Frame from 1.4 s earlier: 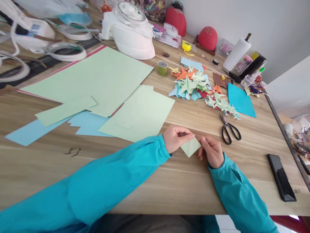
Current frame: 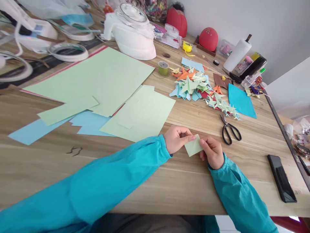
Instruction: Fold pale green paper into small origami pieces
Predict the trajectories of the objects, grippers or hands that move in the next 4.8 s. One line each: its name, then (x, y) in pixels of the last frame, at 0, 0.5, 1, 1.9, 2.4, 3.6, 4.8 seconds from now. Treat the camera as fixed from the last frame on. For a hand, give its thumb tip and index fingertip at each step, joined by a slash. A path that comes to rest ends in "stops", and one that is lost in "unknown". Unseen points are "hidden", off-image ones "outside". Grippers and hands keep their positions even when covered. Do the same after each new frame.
small folded pale green paper: (193, 146) (198, 148) (201, 147) (199, 139) (200, 135) stops
left hand: (199, 138)/(193, 142) (198, 142)/(194, 145) (199, 140)/(191, 144) (199, 148)/(202, 136) (197, 135)/(199, 134) (197, 144)/(197, 133) (198, 135)/(190, 132)
right hand: (200, 140)/(198, 145) (203, 138)/(201, 143) (206, 136)/(205, 141) (204, 136)/(204, 134) (205, 135)/(202, 132) (205, 136)/(203, 130) (204, 138)/(204, 141)

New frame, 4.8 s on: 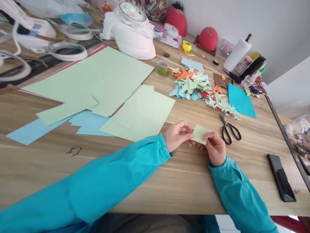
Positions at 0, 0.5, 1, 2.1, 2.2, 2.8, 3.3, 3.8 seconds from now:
left hand: (198, 135)/(190, 132) (198, 137)/(193, 135) (197, 138)/(196, 137) (196, 147)/(197, 147) (197, 146)/(196, 147) (197, 146)/(192, 142) stops
right hand: (204, 138)/(204, 141) (199, 142)/(197, 140) (200, 141)/(199, 140) (201, 137)/(205, 138) (200, 137)/(205, 138) (202, 137)/(210, 133) stops

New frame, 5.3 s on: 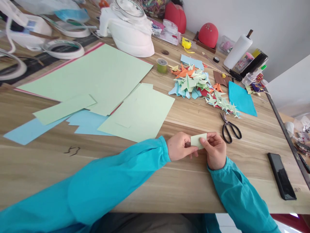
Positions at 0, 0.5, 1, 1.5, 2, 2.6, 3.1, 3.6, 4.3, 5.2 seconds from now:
small folded pale green paper: (198, 140) (201, 140) (200, 140) (197, 139) (197, 141) (195, 138) (194, 127) (194, 127) (198, 128) (201, 126)
left hand: (198, 150)/(197, 155) (198, 152)/(205, 148) (203, 151)/(200, 152) (203, 146)/(197, 155) (201, 149)/(195, 159) (201, 145)/(196, 152) (196, 132)/(194, 139) (193, 132)/(188, 137) (193, 133)/(190, 137) (187, 129)/(187, 133)
right hand: (200, 139)/(205, 137) (204, 138)/(209, 136) (203, 138)/(207, 137) (202, 139)/(200, 141) (199, 141)/(201, 149) (201, 137)/(200, 145) (193, 124)/(192, 140) (194, 126)/(191, 135) (195, 127)/(196, 137) (200, 125)/(201, 140)

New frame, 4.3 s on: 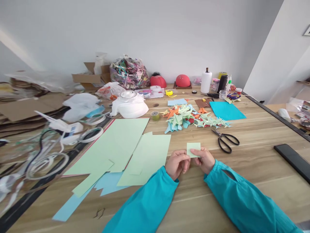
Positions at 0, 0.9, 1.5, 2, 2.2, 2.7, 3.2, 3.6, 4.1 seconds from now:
small folded pale green paper: (194, 150) (195, 147) (192, 149) (192, 152) (192, 153) (192, 153) (189, 154) stops
left hand: (190, 155)/(190, 160) (185, 154)/(186, 158) (191, 152)/(190, 158) (187, 149)/(185, 156) (188, 150)/(185, 157) (186, 146)/(186, 157) (185, 146)/(181, 158) (185, 145)/(182, 156) (186, 147)/(182, 159)
right hand: (190, 149)/(196, 158) (193, 146)/(201, 158) (189, 149)/(190, 162) (186, 156)/(189, 161) (186, 156)/(189, 161) (186, 154)/(189, 160) (183, 160)/(189, 165) (184, 157)/(190, 164) (183, 159)/(190, 168)

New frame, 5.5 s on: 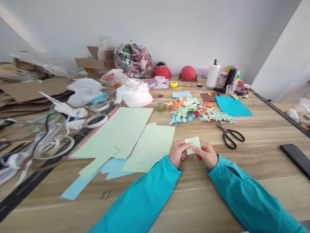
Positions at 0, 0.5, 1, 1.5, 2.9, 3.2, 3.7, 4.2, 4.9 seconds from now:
left hand: (193, 142)/(188, 150) (192, 139)/(191, 142) (191, 138)/(192, 141) (194, 141)/(196, 141) (193, 140)/(194, 144) (195, 142)/(196, 147) (194, 141)/(194, 147) (195, 141)/(194, 145) (194, 141)/(193, 142)
right hand: (191, 147)/(194, 155) (195, 144)/(194, 136) (195, 145)/(192, 139) (194, 144)/(199, 141) (193, 146)/(195, 139) (193, 147)/(195, 146) (192, 147)/(195, 151) (191, 148)/(194, 145) (193, 144)/(195, 146)

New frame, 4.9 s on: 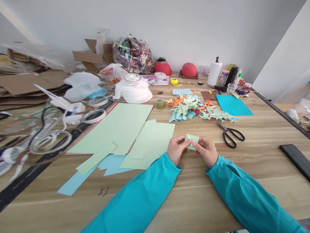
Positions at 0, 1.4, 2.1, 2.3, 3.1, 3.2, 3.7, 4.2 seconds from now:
left hand: (194, 139)/(193, 140) (193, 138)/(193, 145) (193, 138)/(192, 146) (193, 138)/(193, 147) (194, 138)/(193, 146) (193, 137)/(192, 145) (193, 138)/(193, 144) (194, 139)/(194, 143)

